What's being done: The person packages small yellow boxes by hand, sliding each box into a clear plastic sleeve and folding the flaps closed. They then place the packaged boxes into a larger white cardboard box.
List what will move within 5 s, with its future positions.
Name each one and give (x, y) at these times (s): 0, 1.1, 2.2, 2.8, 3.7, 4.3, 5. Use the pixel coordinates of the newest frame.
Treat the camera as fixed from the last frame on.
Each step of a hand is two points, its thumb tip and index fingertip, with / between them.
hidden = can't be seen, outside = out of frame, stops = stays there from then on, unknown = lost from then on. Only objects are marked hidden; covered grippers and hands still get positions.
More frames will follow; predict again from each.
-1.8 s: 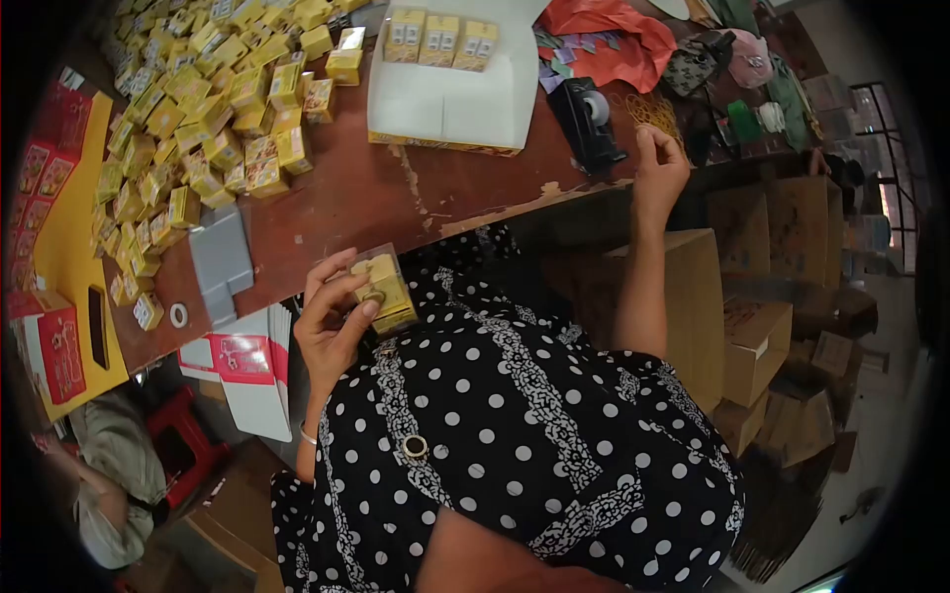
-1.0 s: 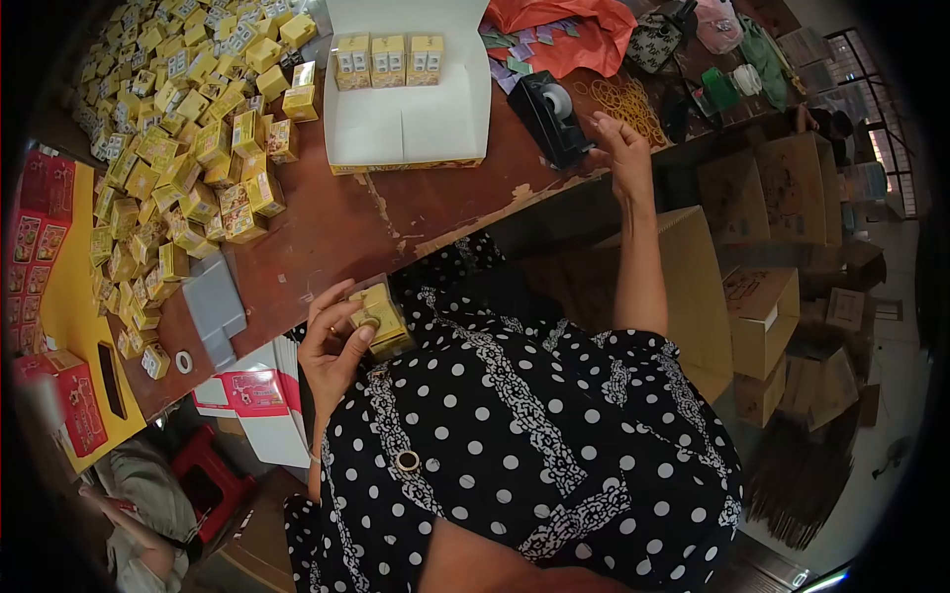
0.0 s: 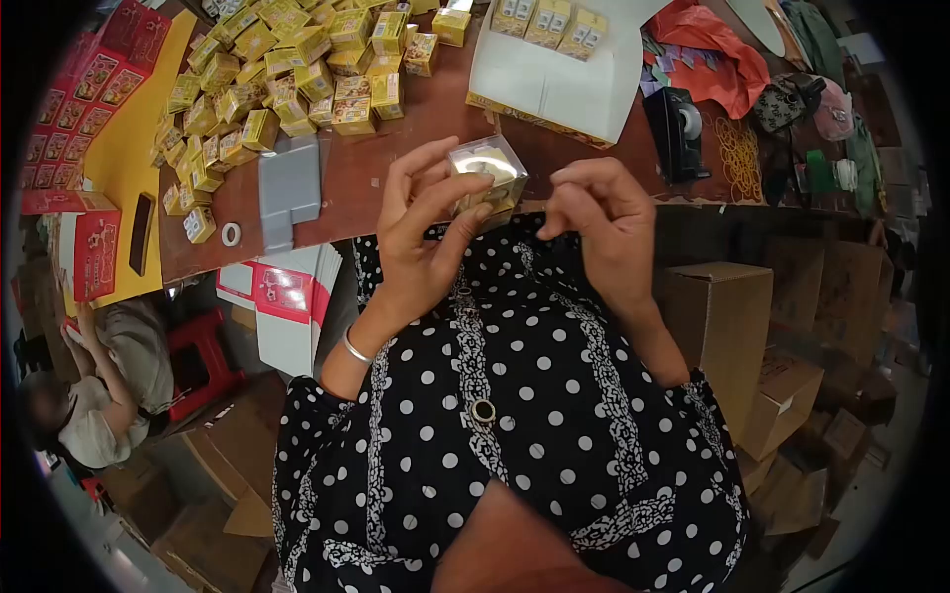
yellow box pack in clear plastic sleeve: (485, 178) (483, 185) (630, 41) (612, 42) (600, 45) stops
clear plastic sleeve: hidden hidden hidden hidden hidden (210, 216) (413, 204)
left hand: (482, 208)/(487, 178) (480, 206)/(467, 182) (524, 164)/(543, 130) (531, 161)/(550, 122) (262, 190)/(238, 198) (211, 190)/(207, 189) (414, 229)/(379, 168)
right hand: (563, 191)/(556, 178) (507, 182)/(491, 131) (641, 60)/(648, 21) (611, 48)/(616, 26) (538, 123)/(538, 94) (405, 160)/(380, 126) (441, 220)/(410, 183)

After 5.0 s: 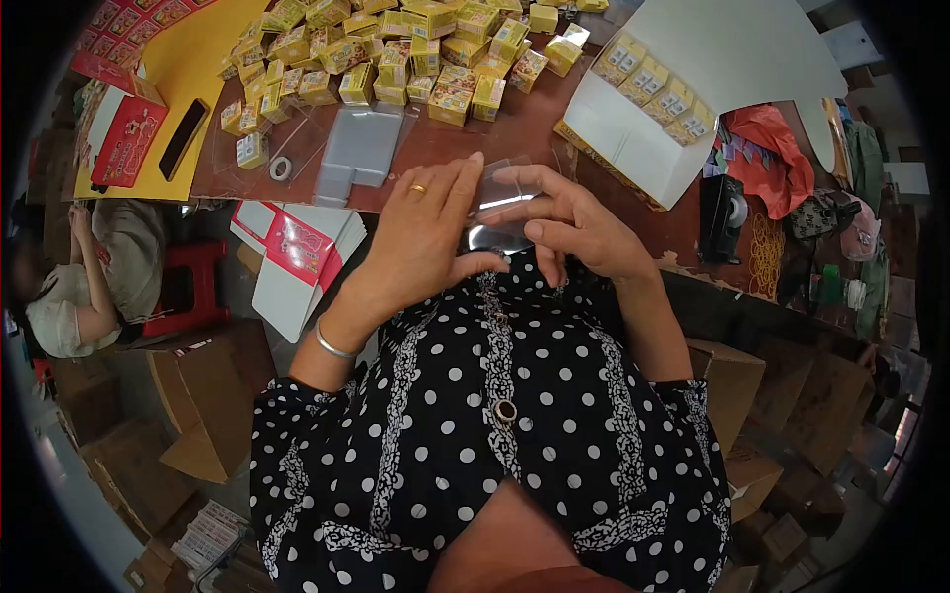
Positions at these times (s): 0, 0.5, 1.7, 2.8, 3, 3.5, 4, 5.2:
small yellow box: (487, 96) (487, 96) (514, 156) (510, 160) (505, 177) (510, 179) (499, 188) (507, 260)
clear plastic sleeve: (502, 208) (535, 216) (420, 186) (489, 195) (496, 203) (503, 204) (499, 199) (507, 270)
left hand: (491, 230)/(485, 163) (503, 220)/(511, 208) (400, 189)/(403, 172) (477, 223)/(464, 172) (484, 225)/(474, 172) (491, 222)/(475, 171) (487, 207)/(476, 155) (497, 242)/(498, 232)
right hand: (526, 232)/(502, 187) (572, 186)/(560, 187) (524, 141)/(520, 135) (533, 177)/(521, 134) (527, 195)/(508, 158) (536, 183)/(512, 154) (531, 184)/(537, 129) (515, 244)/(520, 233)

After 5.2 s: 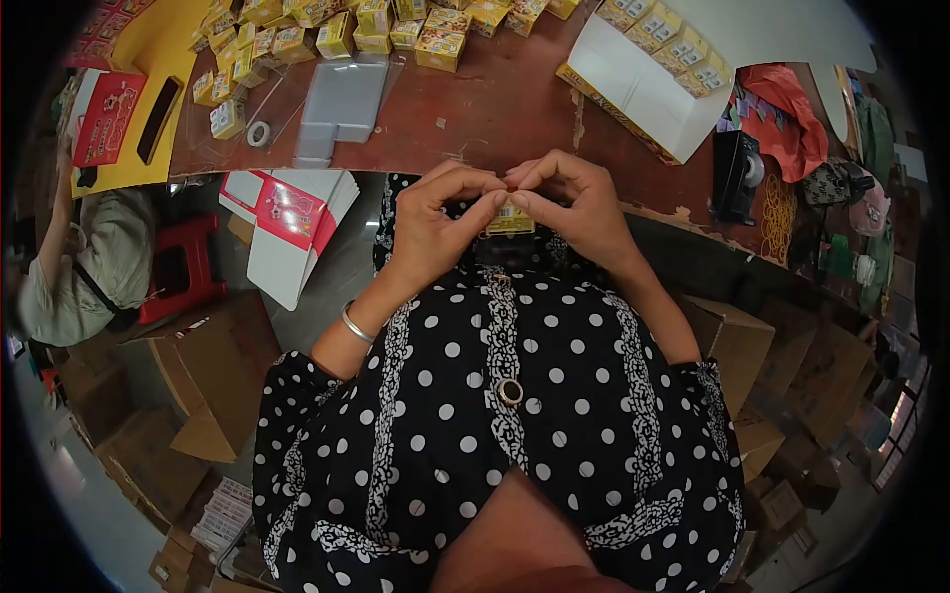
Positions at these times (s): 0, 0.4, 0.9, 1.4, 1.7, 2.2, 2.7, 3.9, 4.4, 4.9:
small yellow box: (509, 216) (511, 219) (521, 209) (518, 169) (524, 169) (540, 174) (569, 145) (576, 151) (598, 129) (492, 141)
clear plastic sleeve: (509, 228) (511, 231) (520, 219) (519, 182) (525, 182) (540, 187) (568, 148) (575, 154) (589, 123) (496, 127)
left hand: (497, 197)/(498, 185) (498, 196)/(501, 191) (504, 232)/(512, 199) (501, 192)/(500, 158) (508, 192)/(507, 161) (521, 194)/(522, 164) (548, 183)/(562, 151) (553, 183)/(571, 155) (521, 153)/(464, 64) (481, 163)/(467, 110)
right hand: (517, 199)/(523, 186) (525, 197)/(528, 195) (549, 218)/(553, 203) (769, 209)/(763, 210) (754, 206)/(748, 207) (750, 229)/(743, 226) (768, 226)/(769, 220) (585, 170)/(591, 127) (587, 162)/(597, 112) outside

